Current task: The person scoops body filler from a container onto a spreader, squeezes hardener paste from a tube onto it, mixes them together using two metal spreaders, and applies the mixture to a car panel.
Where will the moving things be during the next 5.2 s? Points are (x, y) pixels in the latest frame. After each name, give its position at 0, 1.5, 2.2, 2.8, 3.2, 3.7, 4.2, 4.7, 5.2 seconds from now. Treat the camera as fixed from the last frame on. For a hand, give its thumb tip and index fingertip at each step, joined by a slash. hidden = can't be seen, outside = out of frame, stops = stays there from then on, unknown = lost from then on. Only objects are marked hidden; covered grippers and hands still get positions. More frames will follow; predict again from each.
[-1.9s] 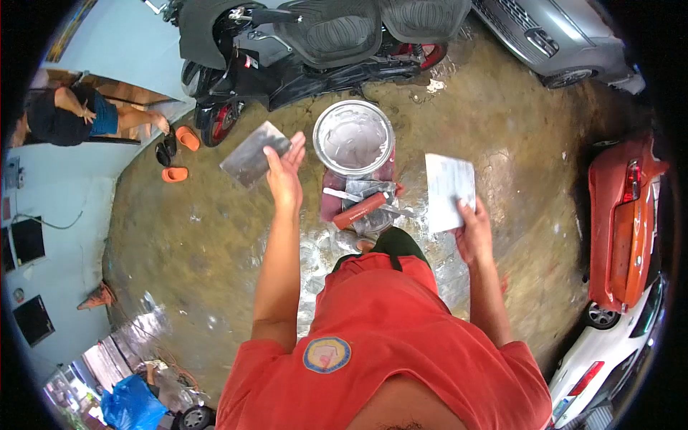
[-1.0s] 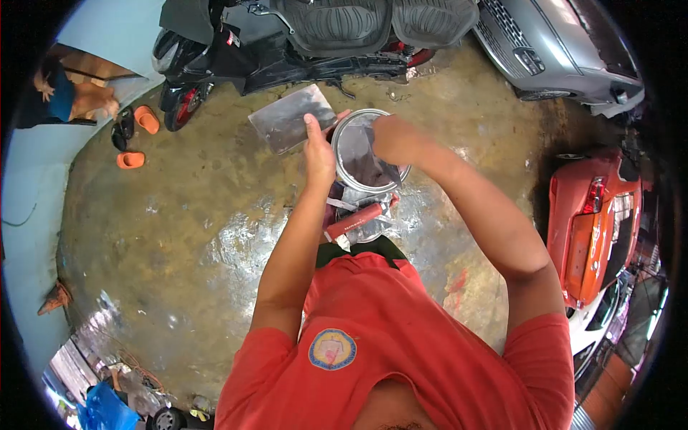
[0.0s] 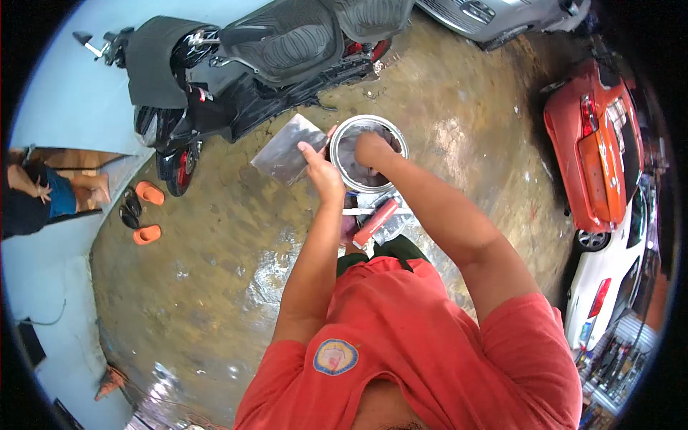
small dark metal spreader: (289, 149) (256, 172) (360, 138) (312, 218) (402, 379) (468, 383) (523, 324) (549, 281) (553, 274)
large light metal spreader: hidden (421, 148) (483, 120) (379, 295) (441, 384) (456, 385) (513, 332) (531, 284) (509, 268)
left hand: (296, 144)/(336, 129) (266, 188)/(247, 169) (317, 123)/(340, 122) (277, 243)/(284, 203) (391, 409)/(372, 382) (469, 398)/(449, 395) (527, 335)/(513, 337) (553, 292)/(542, 295) (562, 284)/(548, 287)
right hand: (360, 159)/(362, 154) (427, 135)/(421, 123) (497, 100)/(473, 69) (460, 245)/(412, 277) (478, 360)/(474, 386) (454, 368)/(467, 396) (510, 316)/(525, 334) (525, 270)/(543, 286) (518, 252)/(502, 273)

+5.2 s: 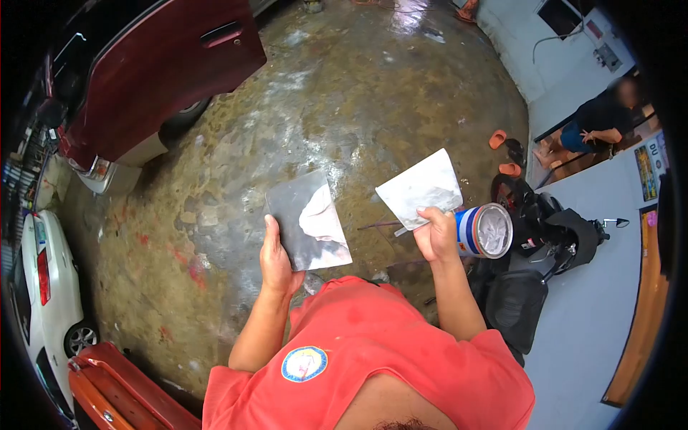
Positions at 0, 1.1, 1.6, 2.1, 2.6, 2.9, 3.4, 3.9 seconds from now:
small dark metal spreader: (308, 220) (423, 265) (414, 247) (426, 267) (401, 224) (409, 201) (412, 210) (417, 224)
large light metal spreader: (420, 190) (494, 262) (531, 232) (498, 206) (493, 196) (460, 213) (447, 231) (463, 190)
left hand: (272, 214)/(299, 201) (399, 238)/(425, 236) (386, 227)/(402, 217) (411, 248)/(420, 239) (376, 213)/(392, 203) (387, 197)/(391, 183) (393, 205)/(393, 190) (411, 217)/(407, 203)
right hand: (423, 209)/(422, 183) (502, 260)/(487, 265) (526, 248)/(522, 215) (505, 217)/(492, 208) (494, 213)/(485, 204) (455, 233)/(463, 202) (444, 244)/(447, 218) (467, 212)/(458, 190)

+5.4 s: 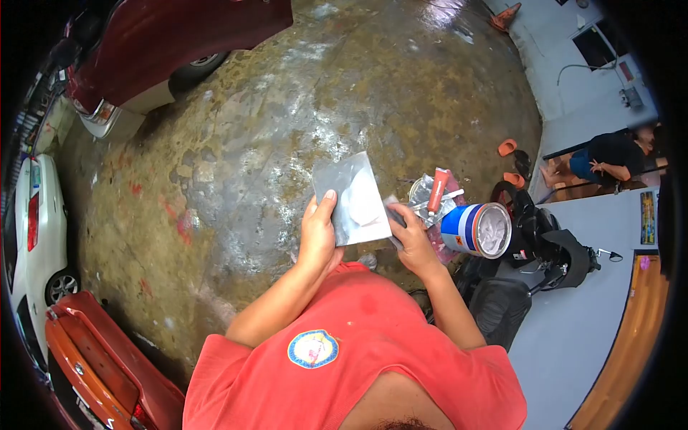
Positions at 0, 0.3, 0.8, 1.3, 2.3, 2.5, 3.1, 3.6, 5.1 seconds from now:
small dark metal spreader: (351, 200) (342, 204) (295, 173) (261, 188) (342, 84) (378, 77) (401, 53) (403, 17) outside
large light metal spreader: (394, 223) (399, 174) (384, 198) (312, 217) (375, 66) (394, 57) (420, 47) (418, 12) outside
red hardener tube: (437, 190) (437, 190) (437, 190) (437, 190) (437, 190) (437, 190) (439, 185) (473, 173) outside
left hand: (332, 190)/(341, 183) (322, 189)/(335, 190) (268, 162)/(284, 158) (243, 181)/(255, 171) (331, 68)/(341, 75) (369, 59)/(375, 68) (399, 39)/(401, 48) (401, 7)/(405, 17) outside
right hand: (400, 236)/(380, 216) (393, 194)/(388, 174) (369, 216)/(395, 180) (318, 229)/(294, 202) (381, 71)/(376, 64) (407, 60)/(389, 57) (435, 188)/(449, 188) (464, 167)/(475, 174) outside

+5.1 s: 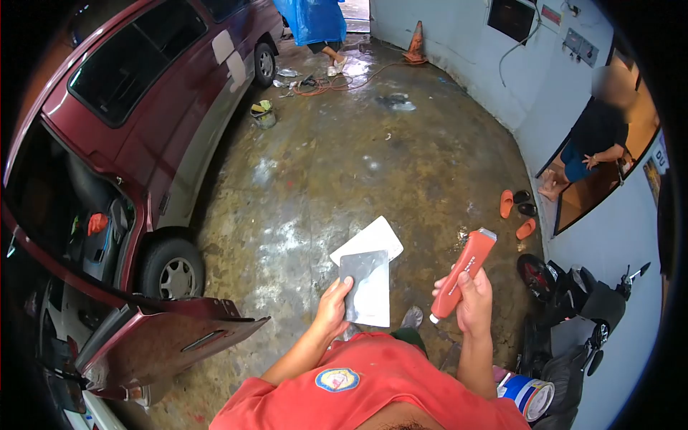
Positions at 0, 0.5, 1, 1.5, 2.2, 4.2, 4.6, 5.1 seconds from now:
small dark metal spreader: (364, 288) (372, 281) (402, 288) (405, 297) (399, 295) hidden (396, 296) (404, 301)
large light metal spreader: (367, 246) (372, 241) (395, 248) (395, 256) (388, 254) hidden (387, 256) (399, 259)
red hardener tube: (462, 274) (465, 278) (455, 290) (453, 297) (447, 298) (429, 290) (427, 291) (433, 295)
left hand: (349, 277)/(361, 271) (354, 271)/(366, 268) (387, 276)/(400, 273) (390, 288)/(406, 285) (383, 288)/(399, 285) unknown
right hand: (465, 272)/(459, 266) (469, 271)/(461, 256) (454, 274)/(448, 275) (439, 275)/(436, 286) (424, 289)/(433, 294) (418, 291)/(430, 293) (421, 291)/(434, 290) (433, 293)/(445, 293)

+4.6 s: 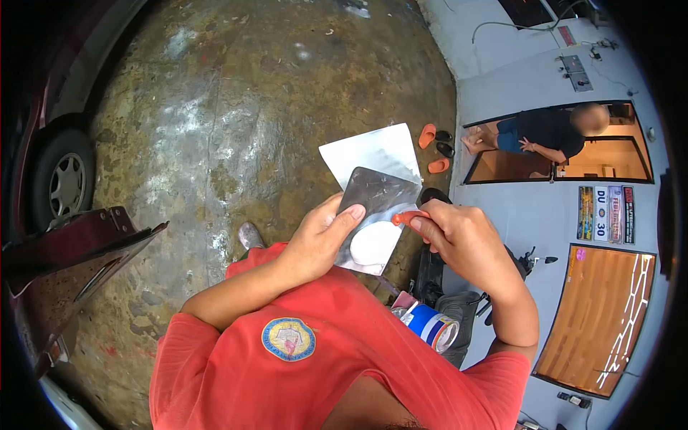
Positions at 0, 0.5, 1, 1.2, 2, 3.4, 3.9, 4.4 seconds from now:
small dark metal spreader: (375, 220) (380, 227) (396, 240) (404, 249) (399, 219) (478, 180) (473, 95) (447, 48)
large light metal spreader: (371, 162) (383, 171) (418, 192) (427, 200) (422, 192) (491, 165) (479, 82) (448, 33)
red hardener tube: (419, 223) (427, 229) (474, 238) (450, 245) (467, 308) (415, 302) stops
left hand: (359, 206)/(373, 204) (365, 210)/(377, 205) (392, 220)/(398, 216) (400, 235)/(406, 231) (406, 202)/(398, 195) (483, 165)/(475, 169) (475, 83)/(468, 87) (446, 36)/(440, 39)
right hand: (418, 223)/(431, 224) (433, 229)/(443, 231) (479, 246)/(482, 238) (459, 257)/(466, 249) (474, 302)/(472, 297) (390, 248)/(379, 251) (435, 191)/(421, 198) (418, 144)/(414, 149)

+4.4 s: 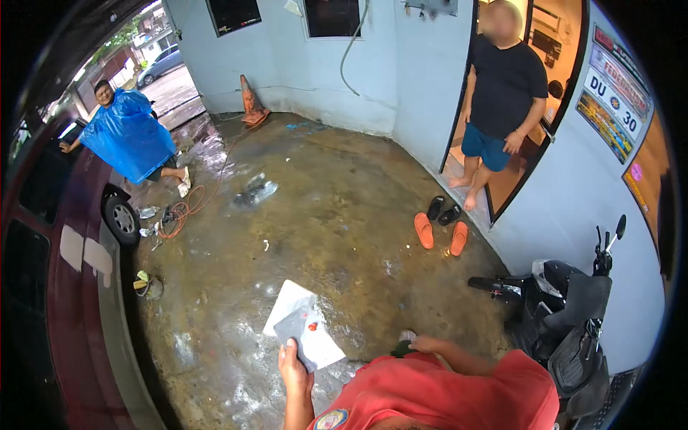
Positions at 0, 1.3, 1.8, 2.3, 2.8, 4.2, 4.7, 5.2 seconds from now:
small dark metal spreader: (308, 339) (328, 335) (366, 334) (389, 386) (414, 416) (431, 419) outside outside
large light metal spreader: (290, 311) (283, 325) (314, 319) (367, 365) (433, 395) (419, 402) (452, 408) (423, 401)
left hand: (290, 340)/(293, 331) (313, 351)/(312, 342) (354, 355)/(349, 343) (384, 399)/(373, 390) (412, 426)/(403, 421) outside/(412, 429) outside outside
right hand: (408, 347)/(411, 345) (344, 260)/(329, 261) (309, 285)/(301, 306) (378, 350)/(369, 370) (445, 385)/(438, 400) (435, 389)/(432, 407) (463, 393)/(463, 408) (435, 390)/(436, 409)

